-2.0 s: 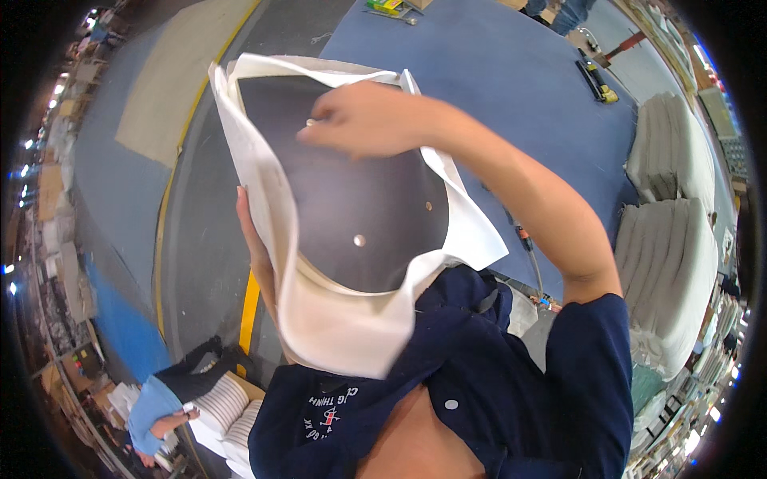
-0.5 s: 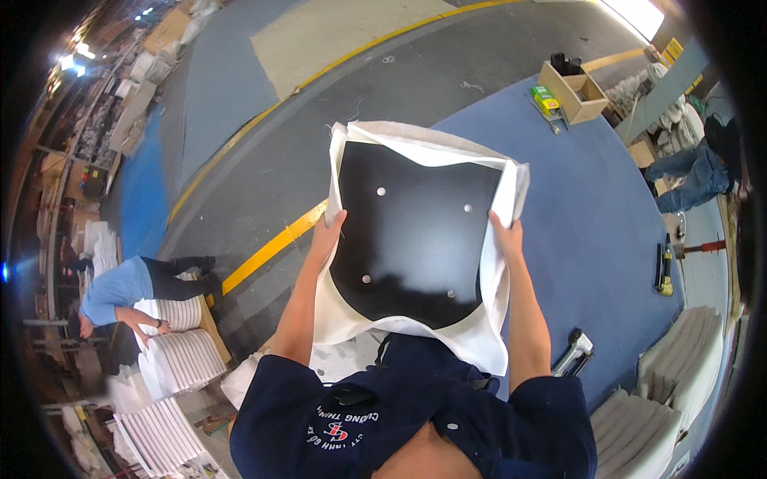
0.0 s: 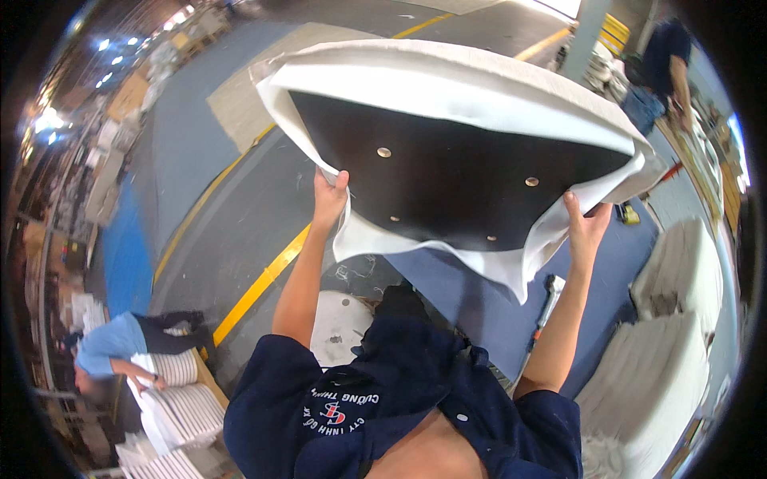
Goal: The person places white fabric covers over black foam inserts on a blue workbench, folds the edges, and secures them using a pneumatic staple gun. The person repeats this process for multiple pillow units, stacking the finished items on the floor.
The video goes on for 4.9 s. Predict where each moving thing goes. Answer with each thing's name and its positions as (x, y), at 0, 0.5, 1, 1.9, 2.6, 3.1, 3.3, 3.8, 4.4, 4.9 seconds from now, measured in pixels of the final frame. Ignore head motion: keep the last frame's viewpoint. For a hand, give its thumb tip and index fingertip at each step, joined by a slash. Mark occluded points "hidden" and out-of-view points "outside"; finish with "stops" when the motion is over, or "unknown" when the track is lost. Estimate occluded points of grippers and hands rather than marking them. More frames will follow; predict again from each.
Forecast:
black seat panel with white padding and fabric cover: (455, 168) (494, 185) (481, 154) (477, 160) (466, 169) (477, 150) (468, 145) (461, 150) (438, 229) (437, 227)
left hand: (349, 168)/(336, 155) (411, 164)/(409, 138) (420, 81)/(409, 64) (377, 58)/(397, 61) (406, 79)/(426, 72) (549, 132)/(559, 119) (521, 133)/(534, 100) (515, 130)/(532, 91) (506, 177)/(498, 168) (517, 186)/(521, 182)
right hand: (566, 190)/(588, 183) (568, 255)/(590, 250) (590, 180)/(604, 184) (586, 183)/(599, 186) (516, 194)/(561, 177) (548, 171)/(583, 151) (541, 176)/(584, 155) (553, 162)/(574, 162) (517, 194)/(525, 212) (516, 195)/(535, 189)

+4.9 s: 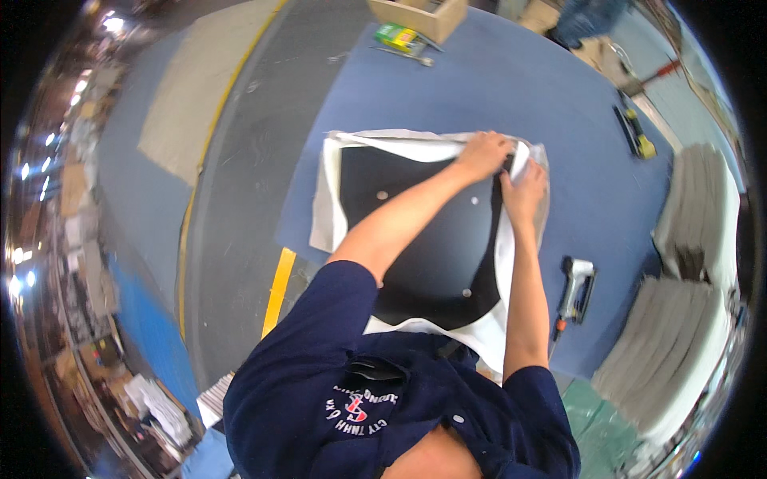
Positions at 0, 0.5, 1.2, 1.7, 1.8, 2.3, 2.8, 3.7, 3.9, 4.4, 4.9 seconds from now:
silver pneumatic staple gun: (575, 289) (575, 289) (575, 289) (575, 289) (575, 289) (575, 289) (579, 291) (534, 190) (534, 186) (533, 187) (537, 212)
left hand: (514, 156)/(517, 149) (508, 146)/(504, 138) (504, 158)/(506, 149) (496, 161)/(506, 150) (497, 171)/(510, 158) (492, 175)/(509, 156) (490, 182)/(503, 157) (493, 178)/(502, 161) (495, 178)/(503, 160) unknown
right hand: (514, 169)/(539, 156) (528, 172)/(528, 165) (484, 179)/(502, 159) (539, 172)/(537, 162) (529, 173)/(528, 164) (497, 178)/(501, 160) (568, 283)/(586, 277) (523, 172)/(525, 171) (522, 172)/(524, 172) (521, 170)/(525, 171) (527, 198)/(533, 184)

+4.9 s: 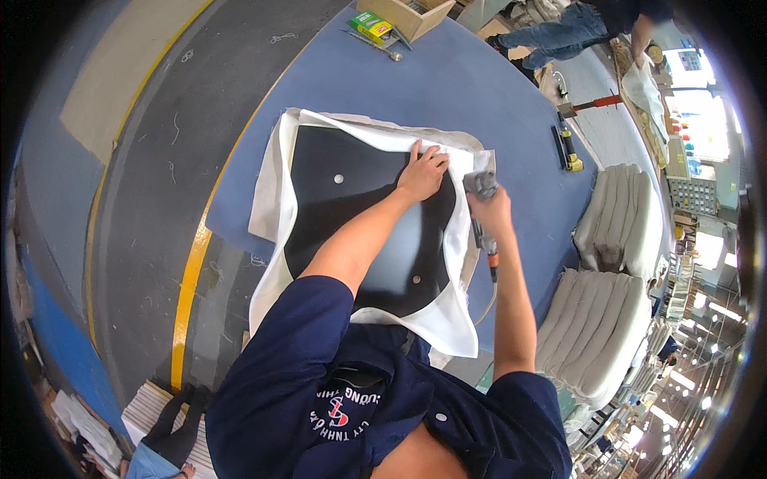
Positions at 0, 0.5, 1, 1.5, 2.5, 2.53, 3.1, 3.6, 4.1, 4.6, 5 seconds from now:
silver pneumatic staple gun: (483, 206) (361, 237) (362, 240) (362, 240) (362, 240) (362, 240) (362, 240) (360, 233) (393, 213) (327, 108) (331, 116)
left hand: (440, 173)/(450, 160) (306, 146)/(284, 131) (300, 133)/(291, 128) (303, 125)/(292, 126) (297, 136)/(293, 129) (286, 134)/(284, 131) (307, 135)/(305, 121) (328, 150)/(305, 128) (330, 154)/(313, 133) (335, 156)/(316, 135) (337, 158)/(321, 141)
right hand: (470, 194)/(476, 182) (369, 251)/(363, 213) (326, 127)/(326, 110) (317, 125)/(320, 112) (316, 115)/(320, 113) (311, 116)/(314, 113) (315, 154)/(308, 134) (381, 240)/(384, 209) (374, 216)/(381, 189) (323, 123)/(308, 110) (324, 129)/(308, 118)

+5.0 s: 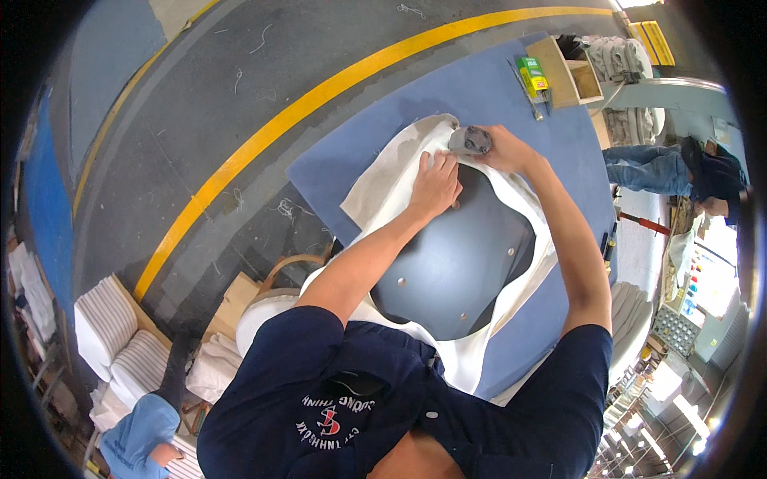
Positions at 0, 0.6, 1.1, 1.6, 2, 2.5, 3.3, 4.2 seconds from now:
black seat panel with white padding and fabric cover: (453, 254) (455, 256) (441, 246) (447, 252) (512, 263) (502, 262) (516, 305) (506, 397)
silver pneumatic staple gun: (478, 144) (543, 310) (511, 315) (512, 323) stops
left hand: (458, 180)/(452, 156) (452, 172)/(448, 141) (408, 136)/(404, 106) (424, 155)/(423, 137) (438, 151)/(439, 122) (385, 181)/(394, 152) (470, 224)/(525, 184) (458, 389)/(454, 342)
right hand: (473, 156)/(461, 135) (538, 295)/(542, 290) (518, 305)/(538, 299) (532, 255)/(528, 251) (588, 314)/(589, 309) (569, 334)/(575, 320) (580, 361)/(587, 327) (537, 389)/(556, 381)

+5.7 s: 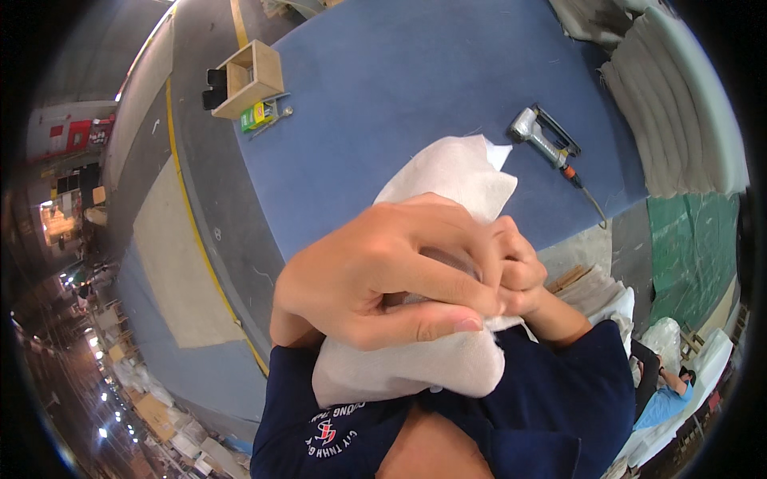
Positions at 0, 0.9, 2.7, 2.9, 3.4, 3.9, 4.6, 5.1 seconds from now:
black seat panel with white padding and fabric cover: (419, 275) (427, 278) (361, 279) (357, 281) (361, 279) (360, 271) (325, 292) (330, 310)
left hand: (459, 328)/(481, 312) (443, 309)/(453, 298) (367, 340)/(383, 319) (357, 339)/(374, 318) (353, 341)/(378, 319) (355, 336)/(376, 308) (327, 290)/(301, 228) (309, 275)/(253, 237)
right hand: (462, 284)/(478, 287) (477, 257)/(486, 238) (385, 353)/(411, 322) (384, 345)/(394, 325) (430, 313)/(426, 301) (390, 338)/(400, 310) (353, 280)/(365, 287) (329, 284)/(324, 282)

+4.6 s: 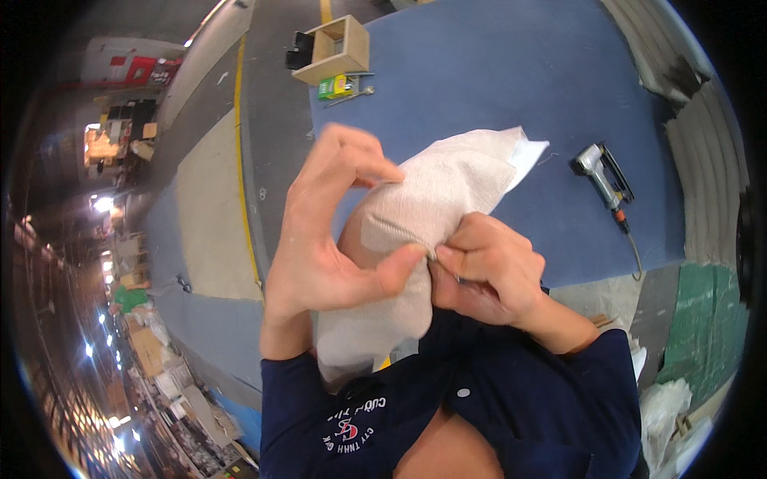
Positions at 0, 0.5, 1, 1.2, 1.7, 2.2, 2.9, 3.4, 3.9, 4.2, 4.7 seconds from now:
black seat panel with white padding and fabric cover: (407, 245) (398, 269) (422, 256) (413, 250) (375, 299) (379, 313) (375, 302) (377, 275) (373, 296) (407, 216) (410, 234)
silver pneumatic staple gun: (603, 176) (603, 176) (588, 166) (602, 169) (545, 229) (510, 255) (499, 233) (606, 162) (575, 263) stops
left hand: (413, 242)/(409, 176) (393, 227)/(347, 177) (354, 248)/(316, 202) (376, 225)/(335, 178) (390, 235)/(341, 187) (393, 249)/(350, 197) (403, 223)/(358, 175) (428, 163)/(382, 134) (490, 135)/(391, 71) (242, 376)/(181, 360) (367, 320)/(290, 298)
right hand: (429, 246)/(445, 251) (401, 245)/(404, 238) (591, 190)/(599, 174) (596, 174)/(605, 155) (516, 270)/(525, 203) (476, 296)/(472, 318) (451, 282)/(447, 254) (598, 165)/(595, 135) (524, 137)/(499, 45) (480, 100)/(460, 38) (581, 78)/(560, 25)

